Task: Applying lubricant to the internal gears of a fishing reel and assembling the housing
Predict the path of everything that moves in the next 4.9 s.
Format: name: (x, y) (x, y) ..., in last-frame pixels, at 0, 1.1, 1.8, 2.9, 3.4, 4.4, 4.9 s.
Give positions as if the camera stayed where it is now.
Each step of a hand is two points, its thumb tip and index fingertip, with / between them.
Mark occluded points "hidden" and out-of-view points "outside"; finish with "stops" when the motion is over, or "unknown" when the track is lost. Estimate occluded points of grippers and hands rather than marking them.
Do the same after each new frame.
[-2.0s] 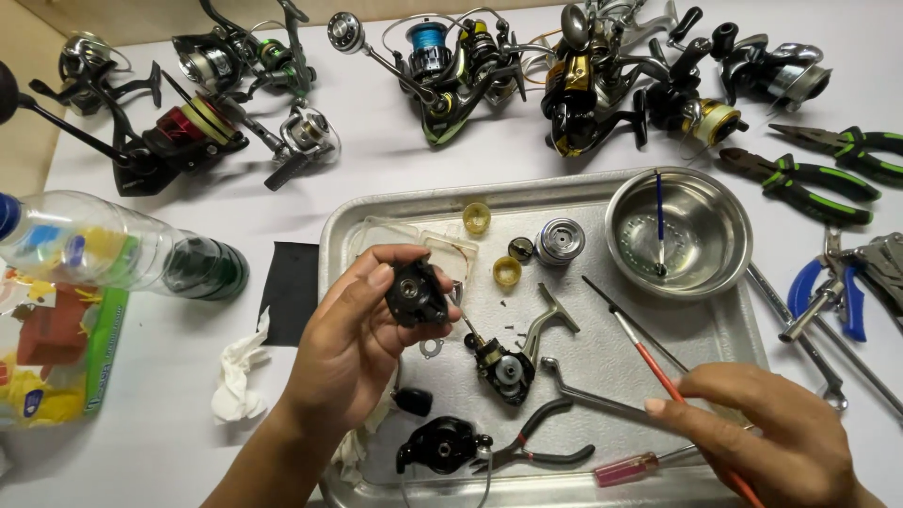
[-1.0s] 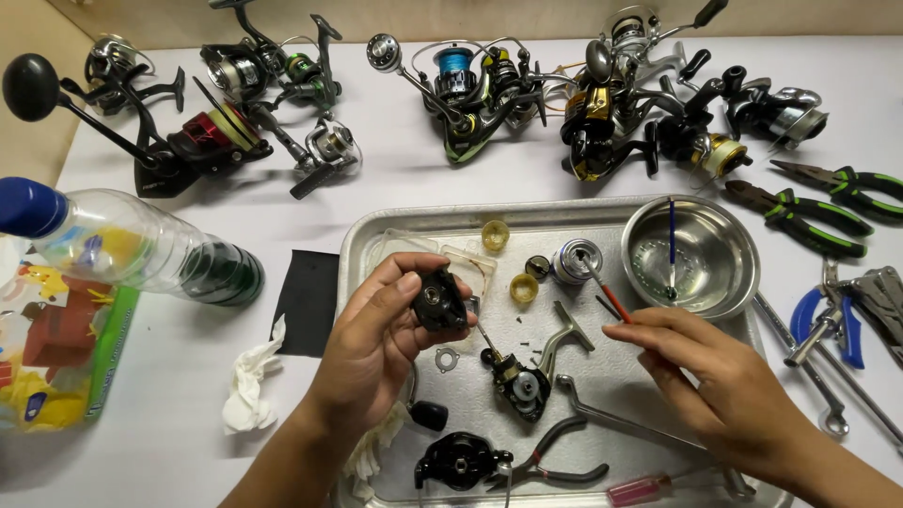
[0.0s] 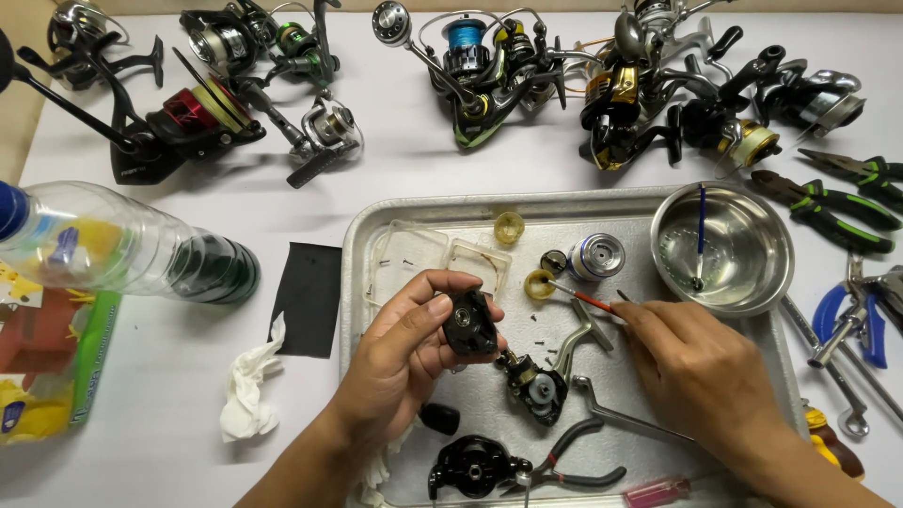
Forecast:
reel housing side cover: (470, 323) (503, 350) (598, 381) (606, 361) (681, 369) (687, 395) (676, 395)
olive reel body with gears and shaft: (540, 388) (540, 388) (540, 388) (540, 388) (540, 388) (545, 386) (561, 401)
left hand: (449, 303)/(475, 288) (475, 349)/(492, 312) (568, 382)/(554, 349) (542, 351)/(542, 346) (476, 384)/(481, 357) (546, 399)/(515, 370) (554, 399)/(526, 373)
right hand: (631, 326)/(617, 306) (663, 345)/(659, 341) (632, 426)/(637, 401) (607, 382)/(626, 329) (671, 409)/(669, 342) (684, 438)/(677, 363) (671, 439)/(665, 364)

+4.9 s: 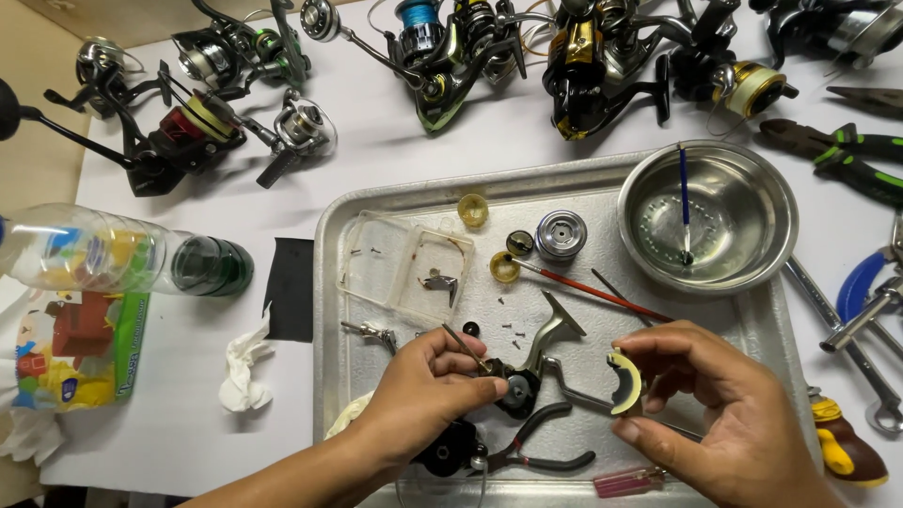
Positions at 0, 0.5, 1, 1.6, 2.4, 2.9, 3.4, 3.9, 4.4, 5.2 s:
reel housing side cover: (625, 382) (647, 383) (568, 374) (506, 338) stops
olive reel body with gears and shaft: (518, 385) (483, 369) (515, 341) (509, 336) (497, 338) stops
left hand: (504, 384)/(483, 357) (452, 361)/(442, 336) (479, 339)/(464, 314) (471, 352)/(456, 321) (472, 362)/(454, 328) (474, 364)/(453, 330) (474, 362)/(454, 330) (476, 367)/(454, 336) (464, 360)/(445, 325) (483, 366)/(455, 328)
right hand: (616, 428)/(617, 349) (641, 432)/(630, 351) (552, 409)/(570, 336) (496, 364)/(513, 302) (490, 364)/(505, 306) (493, 360)/(505, 304) (498, 363)/(506, 308) (491, 364)/(499, 315) (515, 353)/(512, 308) (520, 350)/(524, 332)

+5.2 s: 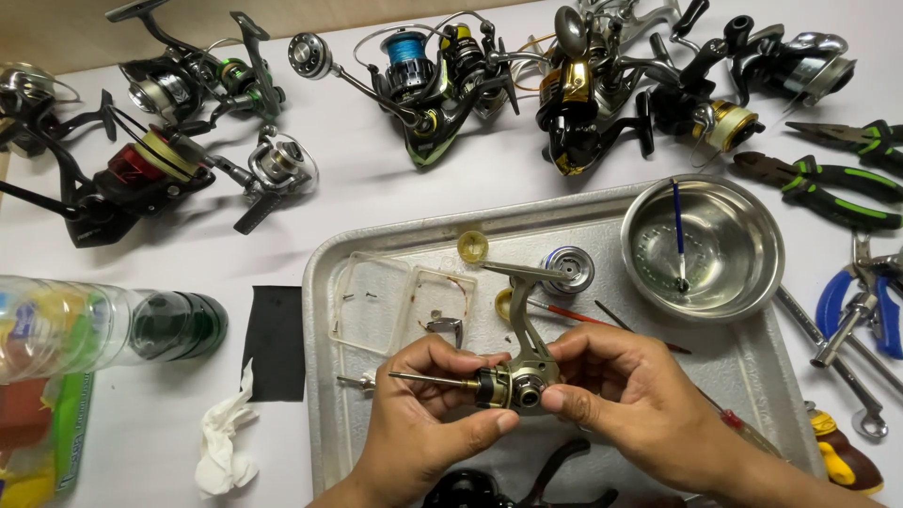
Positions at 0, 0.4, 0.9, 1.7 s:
reel housing side cover: (529, 385) (532, 393) (530, 410) (525, 385)
olive reel body with gears and shaft: (519, 381) (522, 384) (518, 400) (518, 372)
left hand: (510, 420)/(473, 379) (517, 424)/(495, 367) (521, 449)/(492, 395) (505, 406)/(478, 372)
right hand: (543, 397)/(542, 375) (537, 414)/(519, 363) (544, 419)/(538, 372) (529, 417)/(530, 379)

